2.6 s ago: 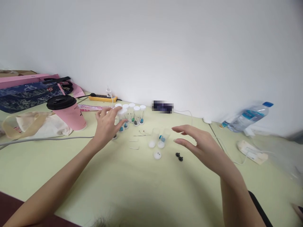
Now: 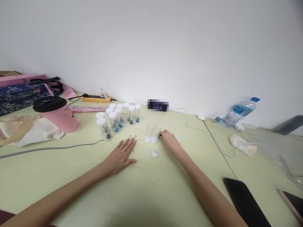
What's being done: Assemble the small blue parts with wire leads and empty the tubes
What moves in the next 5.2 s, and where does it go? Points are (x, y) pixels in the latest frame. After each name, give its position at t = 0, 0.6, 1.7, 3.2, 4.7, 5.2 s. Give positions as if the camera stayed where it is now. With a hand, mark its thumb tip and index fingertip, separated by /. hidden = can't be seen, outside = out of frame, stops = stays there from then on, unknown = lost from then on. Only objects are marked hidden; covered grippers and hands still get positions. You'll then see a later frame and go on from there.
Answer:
small blue metal part: (160, 136) (166, 155) hidden hidden (171, 159) (171, 159)
small blue metal part: (162, 146) (168, 160) hidden hidden (171, 164) (171, 164)
bent wire lead with red tip: (138, 131) (138, 131) (138, 131) (138, 131) (129, 139) (149, 163)
right hand: (161, 137)/(160, 139) (168, 152)/(169, 154) (181, 163)/(177, 157) (159, 158)/(156, 152) (183, 147)/(176, 144) (174, 156)/(172, 159)

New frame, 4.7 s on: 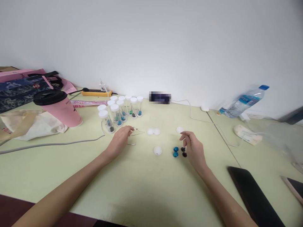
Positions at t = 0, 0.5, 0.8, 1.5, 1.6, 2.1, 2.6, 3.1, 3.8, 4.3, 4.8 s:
small blue metal part: (176, 149) (176, 149) (176, 149) (176, 149) (176, 149) (176, 149) (172, 149) (166, 144) stops
bent wire lead with red tip: (133, 130) (155, 152) (155, 156) (182, 142) (182, 142) (179, 143) (173, 143) (167, 137) stops
thin silver metal tool: (186, 139) hidden hidden hidden hidden (183, 147) (180, 148) (178, 150) (162, 159) stops
left hand: (130, 133)/(134, 133) (150, 156)/(152, 158) (151, 159)/(155, 161) (151, 160)/(155, 161) (151, 159)/(154, 161) (149, 156)/(152, 157) (156, 154)/(156, 149) (158, 159)/(159, 152) (159, 161)/(163, 156) stops
right hand: (188, 138)/(181, 135) (180, 146)/(177, 149) (159, 162)/(156, 160) (187, 143)/(189, 149) (187, 144)/(188, 150) (184, 145)/(186, 151) (179, 145)/(179, 151) (173, 149)/(175, 140) (164, 160)/(164, 163) (163, 160)/(164, 164) (165, 158)/(164, 161)

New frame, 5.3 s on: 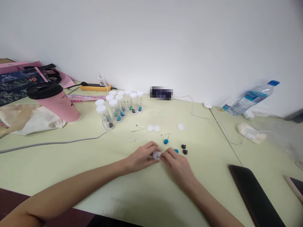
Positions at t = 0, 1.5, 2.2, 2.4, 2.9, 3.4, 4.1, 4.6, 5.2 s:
thin silver metal tool: (160, 156) (160, 156) (160, 156) (160, 156) (161, 156) (160, 156) (161, 156) (161, 156) (172, 147)
right hand: (164, 156)/(163, 159) (165, 157)/(163, 159) (164, 157)/(162, 159) (164, 156)/(163, 159) (165, 156)/(162, 159) (164, 157)/(162, 159) (166, 157)/(162, 158) (164, 155)/(163, 160) (174, 148)/(175, 151)

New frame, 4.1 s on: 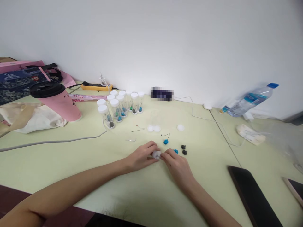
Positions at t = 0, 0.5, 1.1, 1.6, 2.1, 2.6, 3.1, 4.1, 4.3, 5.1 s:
small blue metal part: (166, 142) (166, 142) (166, 142) (167, 142) (161, 142) (156, 150) (158, 152) (156, 153) (155, 152) (153, 148)
bent wire lead with red tip: (167, 135) (167, 135) (167, 135) (170, 136) (164, 130) (157, 137) (158, 138) (159, 143) (159, 145) (157, 139)
thin silver metal tool: (160, 156) (161, 156) (172, 147) (182, 143) (175, 147) (166, 154) (164, 155) (162, 155) (162, 156) (161, 153)
left hand: (158, 159)/(161, 155) (159, 158)/(160, 152) (162, 163)/(163, 150) (170, 146)/(169, 140) (162, 143)/(164, 141) (157, 149)/(162, 147) (159, 152)/(160, 151) (160, 157)/(160, 154) (160, 157)/(161, 156) (157, 150)/(157, 152)
right hand: (166, 157)/(162, 158) (164, 155)/(162, 160) (173, 148)/(175, 151) (183, 145)/(183, 149) (178, 149)/(178, 151) (173, 158)/(169, 159) (170, 160)/(166, 160) (170, 161)/(164, 160) (165, 157)/(166, 164) (168, 160)/(163, 158)

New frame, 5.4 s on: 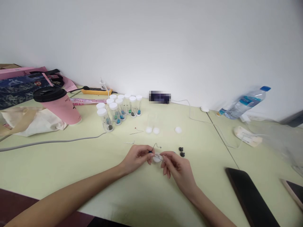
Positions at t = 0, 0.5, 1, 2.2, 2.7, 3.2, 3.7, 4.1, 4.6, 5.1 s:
left hand: (155, 154)/(156, 158) (154, 153)/(155, 156) (155, 155)/(156, 155) (155, 155)/(156, 156) (153, 150)/(154, 152) (155, 154)/(156, 155) stops

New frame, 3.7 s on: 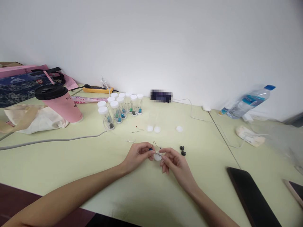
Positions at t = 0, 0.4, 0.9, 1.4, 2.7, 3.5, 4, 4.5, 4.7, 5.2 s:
small blue metal part: (151, 149) (151, 150) (150, 148) (150, 149) (151, 147) (148, 145) (152, 149) (151, 148) (149, 145) (150, 143)
small black part: (182, 148) (182, 148) (182, 148) (182, 148) (182, 148) (182, 148) (183, 149) (179, 146) (150, 180) (144, 182)
bent wire lead with red tip: (154, 143) (155, 143) (153, 140) (155, 146) (152, 138) (145, 134) (150, 136) (142, 141) (142, 141) (143, 138)
left hand: (156, 152)/(156, 153) (156, 152)/(156, 153) (156, 151)/(155, 152) (155, 151)/(156, 153) (154, 149)/(155, 149) (154, 147)/(156, 144) (153, 148)/(155, 148) (151, 148)/(152, 146) (149, 146)/(148, 143) (150, 144)/(151, 141)
right hand: (164, 154)/(159, 153) (165, 158)/(161, 161) (166, 157)/(161, 154) (164, 154)/(159, 153) (169, 155)/(165, 157) (175, 110)/(172, 110) (183, 145)/(181, 147) (180, 142)/(178, 145) (152, 173)/(148, 180) (147, 181)/(145, 184)

